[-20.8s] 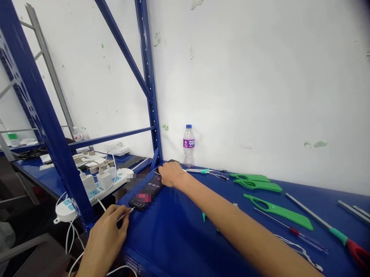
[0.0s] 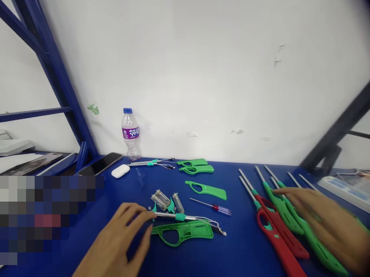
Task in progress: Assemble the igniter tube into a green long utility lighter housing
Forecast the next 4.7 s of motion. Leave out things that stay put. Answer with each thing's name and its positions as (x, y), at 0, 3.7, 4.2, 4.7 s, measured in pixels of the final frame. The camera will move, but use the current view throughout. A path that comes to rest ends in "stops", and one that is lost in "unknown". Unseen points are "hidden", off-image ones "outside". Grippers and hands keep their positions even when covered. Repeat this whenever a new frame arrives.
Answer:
metal igniter tube with teal collar and wires: (180, 218) hidden hidden (110, 218)
open green lighter housing half: (185, 232) (174, 225) (174, 222) (174, 219)

